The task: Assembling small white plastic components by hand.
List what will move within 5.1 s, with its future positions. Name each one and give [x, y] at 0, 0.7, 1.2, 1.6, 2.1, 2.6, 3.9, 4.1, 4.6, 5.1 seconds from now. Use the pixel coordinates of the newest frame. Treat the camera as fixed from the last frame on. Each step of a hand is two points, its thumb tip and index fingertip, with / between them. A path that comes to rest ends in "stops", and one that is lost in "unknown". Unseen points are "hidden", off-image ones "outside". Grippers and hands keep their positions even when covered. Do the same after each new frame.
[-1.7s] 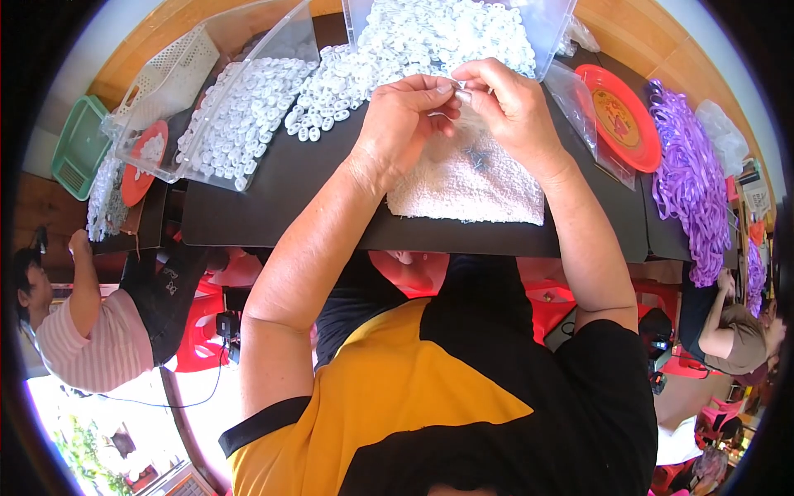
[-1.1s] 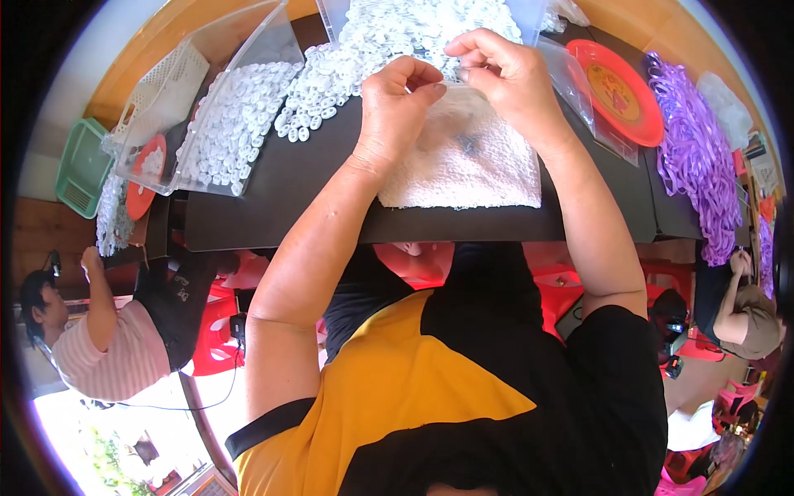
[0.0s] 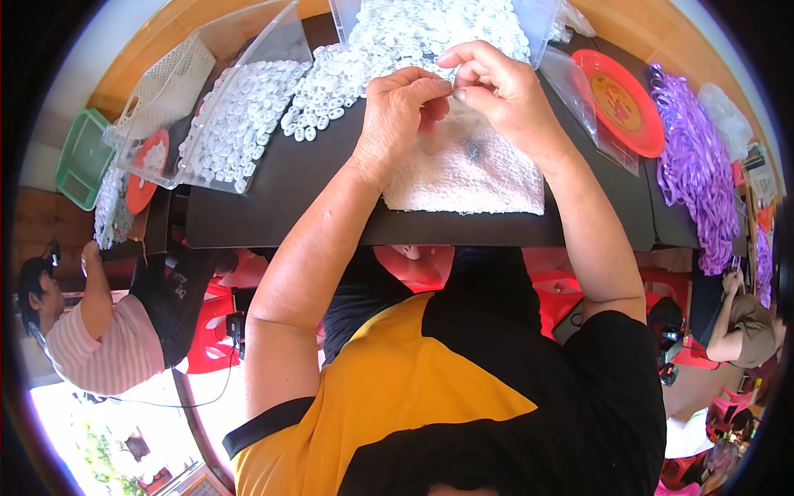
left hand: [440, 85]/[448, 94] [447, 92]/[450, 93] [432, 87]/[434, 90] [434, 95]/[431, 85] [448, 97]/[446, 93] [446, 99]/[444, 95] [444, 95]/[444, 93] [449, 95]/[447, 94] [454, 99]/[450, 93] [460, 98]/[456, 95]
right hand: [465, 91]/[448, 68] [470, 87]/[454, 58] [471, 88]/[458, 60] [471, 86]/[459, 57] [472, 88]/[458, 59] [472, 89]/[456, 62] [466, 84]/[455, 64] [467, 84]/[457, 66] [468, 84]/[460, 66] [474, 78]/[469, 58]

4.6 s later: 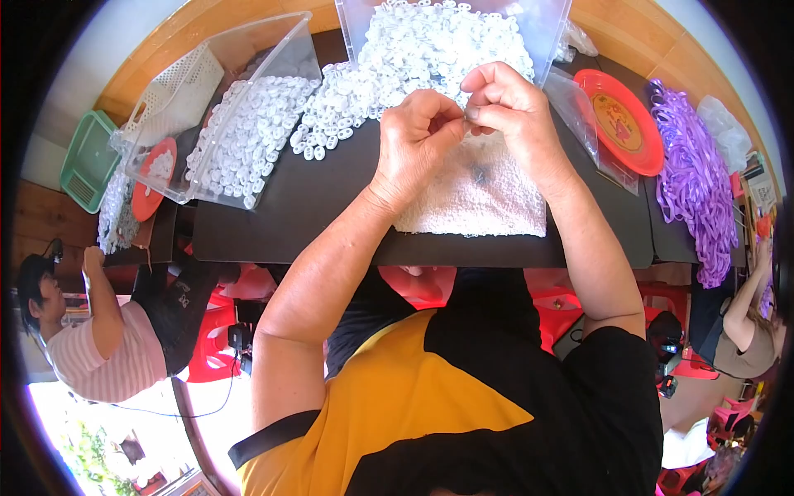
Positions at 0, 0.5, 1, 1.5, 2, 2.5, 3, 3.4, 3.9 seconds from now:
left hand: [461, 123]/[457, 117] [468, 122]/[464, 119] [466, 127]/[462, 118] [466, 120]/[464, 120] [463, 129]/[460, 121] [459, 126]/[457, 121] [452, 120]/[458, 129] [448, 113]/[458, 124] [449, 110]/[461, 129]

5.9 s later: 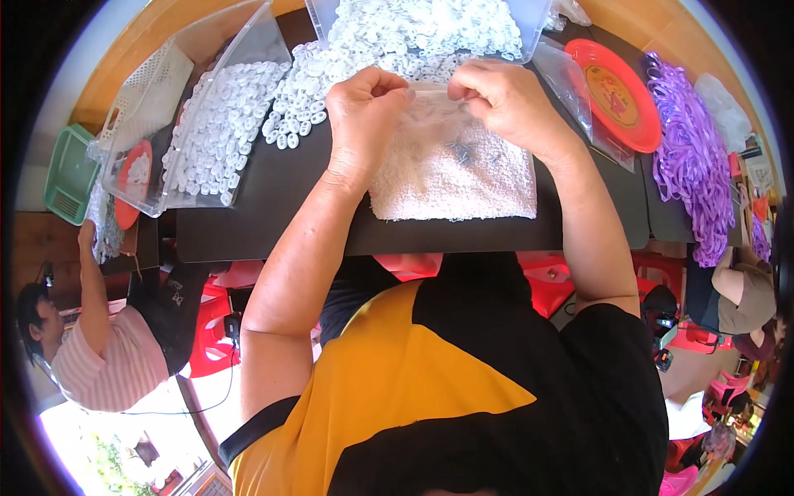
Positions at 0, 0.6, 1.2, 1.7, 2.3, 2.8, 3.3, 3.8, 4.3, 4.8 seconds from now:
small white oval plastic piece: [457, 94] [453, 93] [441, 90] [492, 45] [497, 44] [474, 58] [473, 58] [447, 69] [451, 79] [444, 76]
left hand: [405, 90]/[404, 89] [414, 88]/[411, 86] [430, 84]/[434, 98] [428, 113]/[427, 129] [551, 393]/[529, 383] [452, 70]/[444, 59] [429, 54]/[433, 44] [447, 80]/[438, 71] [453, 90]/[444, 81] [441, 81]/[436, 74]
right hand: [470, 97]/[469, 93] [463, 97]/[463, 95] [450, 92]/[449, 84] [492, 46]/[490, 46] [496, 43]/[493, 45] [475, 56]/[474, 61] [478, 56]/[476, 61] [457, 65]/[450, 64] stops

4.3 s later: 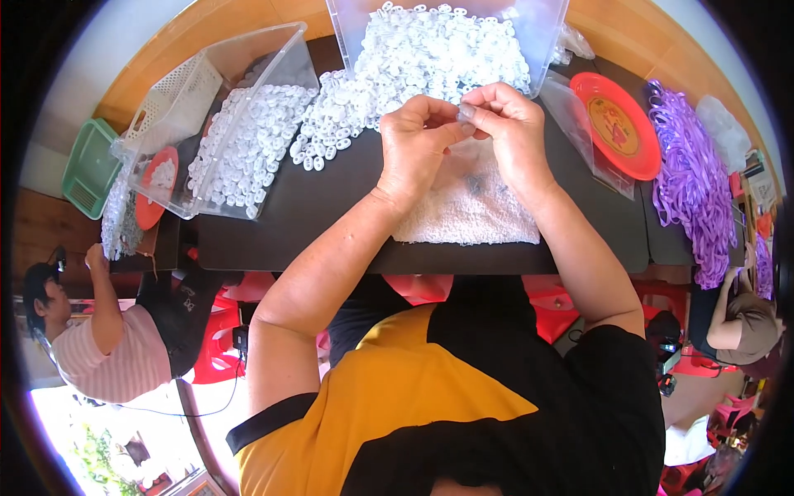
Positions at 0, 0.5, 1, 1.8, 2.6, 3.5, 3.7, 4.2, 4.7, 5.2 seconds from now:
small white oval plastic piece: hidden hidden hidden hidden hidden [491, 59] [479, 81] hidden hidden hidden
left hand: [465, 125]/[458, 117] [455, 116]/[451, 109] [451, 108]/[449, 106] [448, 114]/[448, 112] [450, 113]/[448, 119] [437, 97]/[439, 102] [443, 100]/[444, 104] [418, 87]/[427, 89] [418, 85]/[430, 87] [422, 90]/[436, 95]
right hand: [465, 109]/[465, 106] [468, 105]/[468, 104] [465, 109]/[463, 109] [458, 113]/[456, 115] [459, 112]/[457, 115] [492, 61]/[492, 60] [487, 79]/[479, 80] [418, 131]/[411, 129] stops

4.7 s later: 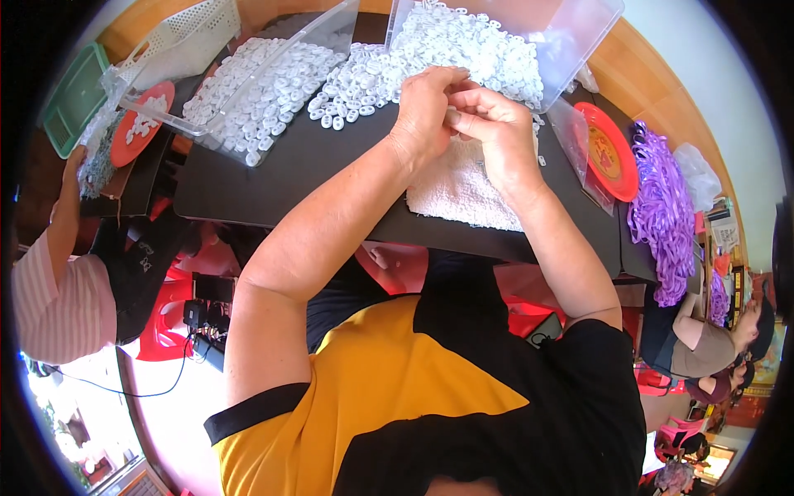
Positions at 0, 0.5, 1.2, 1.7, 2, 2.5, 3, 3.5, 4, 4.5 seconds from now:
small white oval plastic piece: hidden hidden [504, 92] [494, 97] [496, 97] [501, 99] [506, 104] [508, 108] stops
left hand: [459, 73]/[467, 79] [461, 79]/[469, 87] [481, 93]/[480, 98] [485, 99]/[484, 105] [487, 98]/[487, 105] [493, 98]/[492, 100] [513, 117]/[514, 99] [516, 123]/[513, 102] unknown
right hand: [453, 112]/[444, 102] [453, 110]/[444, 105] [509, 91]/[501, 82] [505, 96]/[498, 89] [507, 95]/[496, 89] [513, 98]/[503, 100] [519, 103]/[507, 114] [523, 104]/[512, 120] [523, 106]/[513, 122] [520, 111]/[511, 133]

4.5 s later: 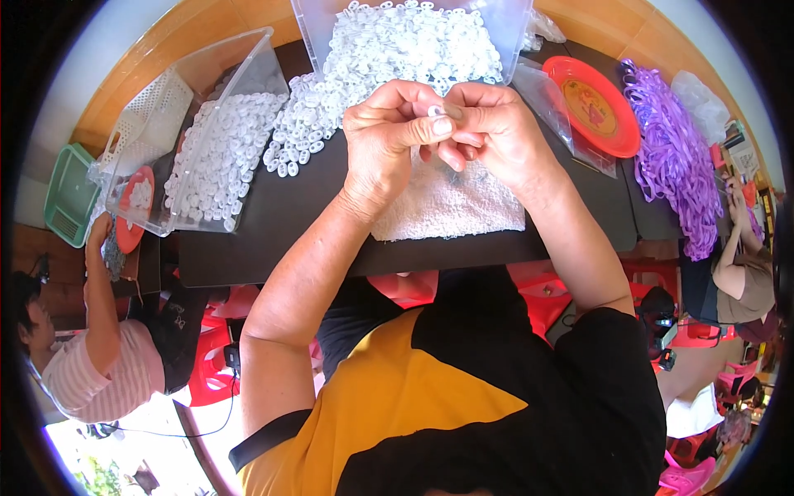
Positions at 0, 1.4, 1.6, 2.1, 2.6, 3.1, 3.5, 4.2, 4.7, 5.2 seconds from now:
small white oval plastic piece: [437, 112] [480, 60] [482, 59] [454, 92] [441, 100] [461, 94] [459, 89] [438, 98] [438, 103] [442, 98]
left hand: [446, 121]/[436, 101] [445, 137]/[438, 131] [442, 140]/[436, 137] [450, 110]/[446, 114] [435, 96]/[437, 110] [430, 105]/[434, 100] [423, 94]/[417, 92] [428, 97]/[431, 99] [435, 103]/[433, 108] [422, 99]/[429, 102]
right hand: [452, 104]/[452, 131] [484, 60]/[472, 75] [485, 61]/[474, 76] [466, 87]/[455, 81] [450, 106]/[445, 99] [464, 93]/[462, 96] [462, 89]/[460, 93] [447, 92]/[442, 91] stops

